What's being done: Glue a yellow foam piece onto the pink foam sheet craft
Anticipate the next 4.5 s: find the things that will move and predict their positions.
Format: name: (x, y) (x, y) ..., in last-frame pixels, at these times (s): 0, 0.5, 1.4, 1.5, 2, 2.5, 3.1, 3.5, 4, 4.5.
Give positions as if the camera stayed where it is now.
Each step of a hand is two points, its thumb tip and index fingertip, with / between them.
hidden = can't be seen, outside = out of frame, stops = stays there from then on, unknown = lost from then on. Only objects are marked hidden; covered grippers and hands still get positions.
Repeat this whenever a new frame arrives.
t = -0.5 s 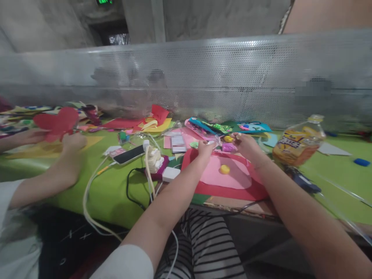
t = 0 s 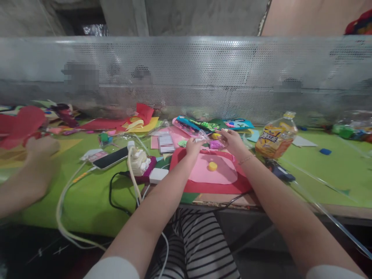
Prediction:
small clear plastic bag: (202, 139) (191, 136) (199, 141) (199, 142) (210, 146) (210, 148) (210, 147) (209, 145) (210, 144) (206, 145)
left hand: (205, 142)/(200, 141) (194, 133)/(195, 137) (198, 136)/(198, 139) (200, 135)/(199, 140) (212, 141)/(212, 143) (212, 140)/(212, 144) (214, 150)/(214, 145) (214, 148)/(211, 144) (215, 147)/(213, 143) (208, 142)/(208, 140)
right hand: (221, 129)/(224, 132) (235, 118)/(242, 123) (231, 130)/(229, 130) (232, 128)/(231, 129) (220, 139)/(217, 139) (217, 145)/(212, 146) (216, 147)/(212, 144) (214, 147)/(209, 145) (217, 144)/(215, 145) (219, 138)/(222, 137)

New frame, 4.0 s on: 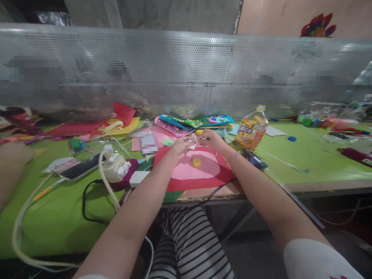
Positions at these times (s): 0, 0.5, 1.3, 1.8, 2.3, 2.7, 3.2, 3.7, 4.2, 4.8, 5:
left hand: (197, 144)/(196, 140) (190, 139)/(190, 138) (191, 133)/(189, 135) (193, 133)/(191, 136) (196, 135)/(194, 137) (193, 133)/(192, 136) (193, 132)/(192, 137) (195, 133)/(193, 139) stops
right hand: (199, 140)/(197, 142) (201, 134)/(204, 134) (201, 132)/(202, 135) (200, 135)/(195, 137) (203, 141)/(195, 140) (197, 139)/(199, 140) stops

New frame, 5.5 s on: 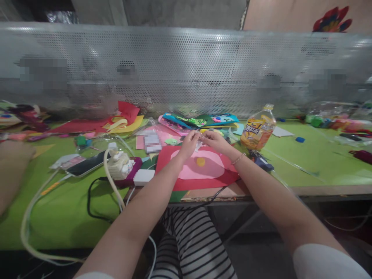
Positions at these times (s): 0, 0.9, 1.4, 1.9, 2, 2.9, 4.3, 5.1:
small clear plastic bag: (199, 143) (198, 143) (199, 145) (197, 140) (197, 140) (193, 135) (199, 139) (198, 138)
left hand: (200, 133)/(198, 139) (200, 134)/(197, 140) (200, 134)/(199, 140) (194, 130)/(194, 139) (194, 131)/(194, 139) (184, 135)/(184, 135) (200, 139)/(198, 139) (198, 138)/(194, 137)

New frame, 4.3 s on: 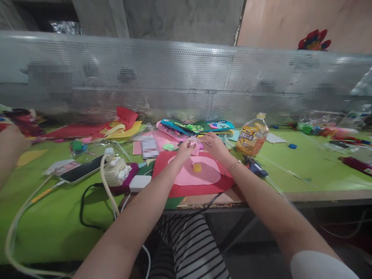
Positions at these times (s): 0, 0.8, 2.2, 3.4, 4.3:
right hand: (203, 142)/(198, 140) (199, 146)/(205, 148) (204, 145)/(205, 147) (204, 148)/(202, 148) (205, 147)/(203, 150)

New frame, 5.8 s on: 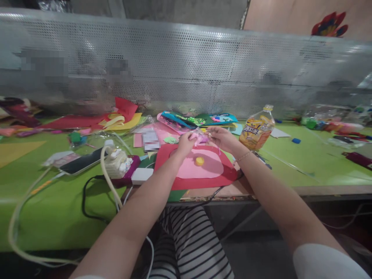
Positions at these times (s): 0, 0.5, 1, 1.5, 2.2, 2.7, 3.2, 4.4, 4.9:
small clear plastic bag: (201, 136) (203, 136) (203, 138) (200, 143) (199, 145) (199, 146) (206, 139) hidden hidden
right hand: (211, 135)/(208, 130) (214, 131)/(213, 126) (210, 129)/(212, 134) (205, 140)/(206, 144) (204, 143)/(204, 146) (201, 141)/(205, 145) (217, 135)/(213, 134) (204, 137)/(203, 137) (203, 137)/(200, 136)

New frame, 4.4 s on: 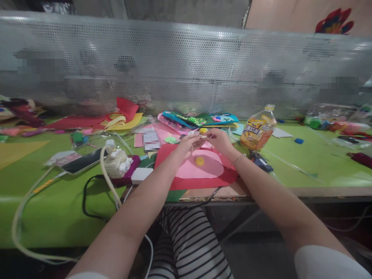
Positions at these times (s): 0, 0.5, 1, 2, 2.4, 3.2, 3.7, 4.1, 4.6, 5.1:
left hand: (202, 137)/(203, 137) (202, 139)/(201, 137) (203, 136)/(204, 137) (198, 135)/(200, 136) (206, 140)/(206, 140) (200, 148)/(208, 140) (200, 146)/(204, 140) (202, 146)/(206, 139) (198, 134)/(200, 135) (202, 134)/(206, 136)
right hand: (204, 137)/(203, 137) (202, 137)/(200, 136) (203, 139)/(199, 137) (205, 135)/(203, 129) (203, 139)/(205, 143) (203, 139)/(203, 141) (204, 133)/(201, 134) (201, 140)/(203, 141) (201, 141)/(196, 135) (200, 143)/(198, 136)

